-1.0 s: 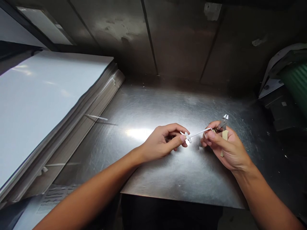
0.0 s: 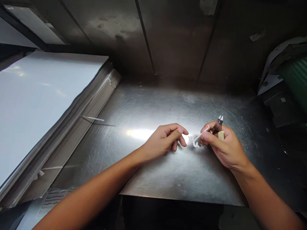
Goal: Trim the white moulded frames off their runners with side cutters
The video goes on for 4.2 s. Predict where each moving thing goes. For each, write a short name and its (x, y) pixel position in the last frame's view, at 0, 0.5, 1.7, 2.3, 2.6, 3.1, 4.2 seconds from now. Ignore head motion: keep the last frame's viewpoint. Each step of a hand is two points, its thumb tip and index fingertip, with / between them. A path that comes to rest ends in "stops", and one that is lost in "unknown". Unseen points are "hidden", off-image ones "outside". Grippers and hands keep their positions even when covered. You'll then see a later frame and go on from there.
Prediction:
side cutters with cream handles: (219, 128) (211, 133) (207, 134) (206, 136) (205, 136) (211, 131) (202, 136)
left hand: (185, 129)/(187, 136) (181, 124)/(184, 130) (180, 124)/(183, 130) (180, 124)/(183, 130) (180, 124)/(183, 130) (181, 125)/(183, 130) (187, 144)/(190, 135)
right hand: (200, 132)/(203, 134) (200, 131)/(199, 132) (196, 136)/(195, 134) (199, 137)/(194, 136) (199, 139)/(194, 137) (205, 131)/(200, 130) (197, 137)/(197, 138)

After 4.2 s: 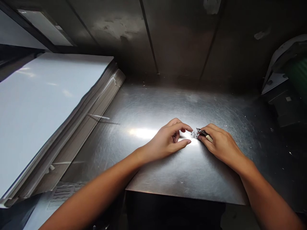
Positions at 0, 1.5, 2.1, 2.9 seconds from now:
side cutters with cream handles: (205, 135) (202, 136) (203, 136) (207, 142)
white S-shaped plastic runner: (195, 134) (191, 135) (191, 134) (191, 143)
left hand: (190, 142)/(193, 133) (188, 135)/(189, 134) (187, 134)/(188, 134) (194, 141)/(192, 143)
right hand: (200, 136)/(199, 136) (196, 139)/(198, 138) (197, 138)/(201, 139) (193, 140)/(195, 143)

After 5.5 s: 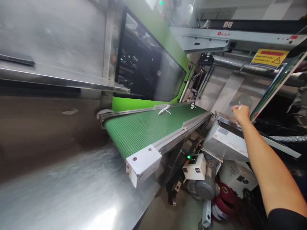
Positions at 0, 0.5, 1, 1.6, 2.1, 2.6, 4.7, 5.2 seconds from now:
side cutters with cream handles: hidden hidden hidden (17, 196) (45, 192) (38, 194) (42, 197) (9, 214)
white moulded rectangular frame: (162, 111) (158, 107) (160, 98) hidden hidden hidden hidden hidden
white moulded rectangular frame: (167, 107) (166, 106) (172, 99) outside outside outside outside outside
white S-shaped plastic runner: (165, 109) (165, 104) (166, 98) outside outside outside outside outside

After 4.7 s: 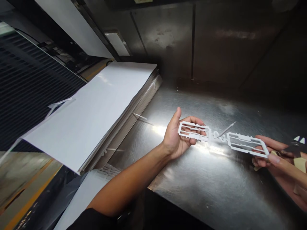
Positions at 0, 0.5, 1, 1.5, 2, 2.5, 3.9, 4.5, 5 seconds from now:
side cutters with cream handles: (295, 151) (301, 155) (258, 177) (278, 165) (279, 165) outside (296, 149) (293, 152) (304, 150)
white moulded rectangular frame: (194, 131) (192, 130) (203, 114) (177, 183) (179, 176) (204, 143) (201, 138) (201, 137) (205, 142)
white moulded rectangular frame: (248, 145) (249, 146) (221, 161) (231, 168) (232, 165) (261, 144) (260, 145) (262, 146) (258, 143)
white S-shaped plastic runner: (219, 136) (218, 137) (210, 135) (201, 173) (202, 169) (231, 142) (229, 139) (230, 140) (231, 141)
left hand: (178, 107)/(201, 125) (174, 110)/(198, 120) (206, 118)/(199, 115) (229, 155)/(231, 157) (223, 145)/(226, 148) (196, 111)/(213, 134) (189, 112)/(207, 132) (189, 113)/(209, 135) (198, 115)/(212, 134)
right hand: (262, 155)/(257, 141) (274, 157)/(264, 140) (228, 181)/(232, 172) (245, 170)/(245, 145) (251, 170)/(243, 148) (277, 149)/(268, 133) (279, 148)/(265, 140) (283, 146)/(266, 150) (274, 148)/(267, 133)

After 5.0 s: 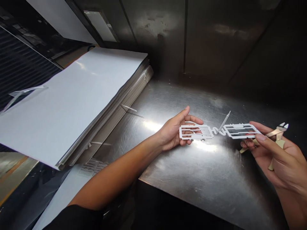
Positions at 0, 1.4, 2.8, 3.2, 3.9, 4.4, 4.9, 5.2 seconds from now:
side cutters with cream handles: (277, 135) (284, 137) (233, 145) (228, 146) (228, 148) (228, 149) (215, 154) (202, 162)
white moulded rectangular frame: (196, 132) (196, 134) (202, 133) (205, 138) (205, 140) (205, 140) (184, 164) (184, 164)
white moulded rectangular frame: (242, 131) (247, 130) (266, 119) (264, 129) (266, 134) (266, 136) (244, 138) (225, 142)
white S-shaped plastic runner: (219, 130) (220, 132) (230, 126) (232, 133) (234, 137) (234, 138) (219, 144) (214, 145)
left hand: (189, 107)/(202, 124) (193, 105)/(204, 132) (215, 135)/(214, 125) (217, 140)/(217, 131) (217, 143)/(218, 134) (217, 143)/(218, 135) (216, 139)/(214, 133) (217, 144)/(214, 144)
right hand: (254, 134)/(250, 123) (254, 135)/(260, 120) (233, 148)/(223, 144) (228, 150)/(221, 146) (227, 151)/(223, 154) (227, 153)/(224, 153) (214, 159)/(216, 162) (200, 167)/(206, 168)

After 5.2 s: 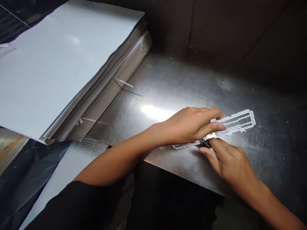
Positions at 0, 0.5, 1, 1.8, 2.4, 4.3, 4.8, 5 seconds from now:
side cutters with cream handles: (205, 144) (224, 146) (277, 132) (237, 128) (236, 129) hidden hidden hidden
white moulded rectangular frame: (186, 145) (186, 145) (184, 150) (185, 147) (185, 148) (165, 122) (168, 120) (167, 120)
white moulded rectangular frame: (234, 123) (231, 97) (216, 117) (217, 115) (216, 117) (194, 87) (189, 86) (189, 87)
white S-shaped plastic runner: (223, 126) (215, 127) (242, 127) (249, 116) (248, 119) hidden hidden hidden
left hand: (226, 125)/(221, 126) (232, 118)/(213, 116) (234, 123)/(223, 126) (228, 117)/(217, 115) (226, 116)/(216, 118) (193, 97)/(196, 101) (190, 95)/(194, 97) (191, 95)/(194, 97)
right hand: (203, 149)/(208, 151) (214, 148)/(217, 145) (246, 126)/(244, 123) (237, 132)/(239, 117) (235, 132)/(244, 111) unknown

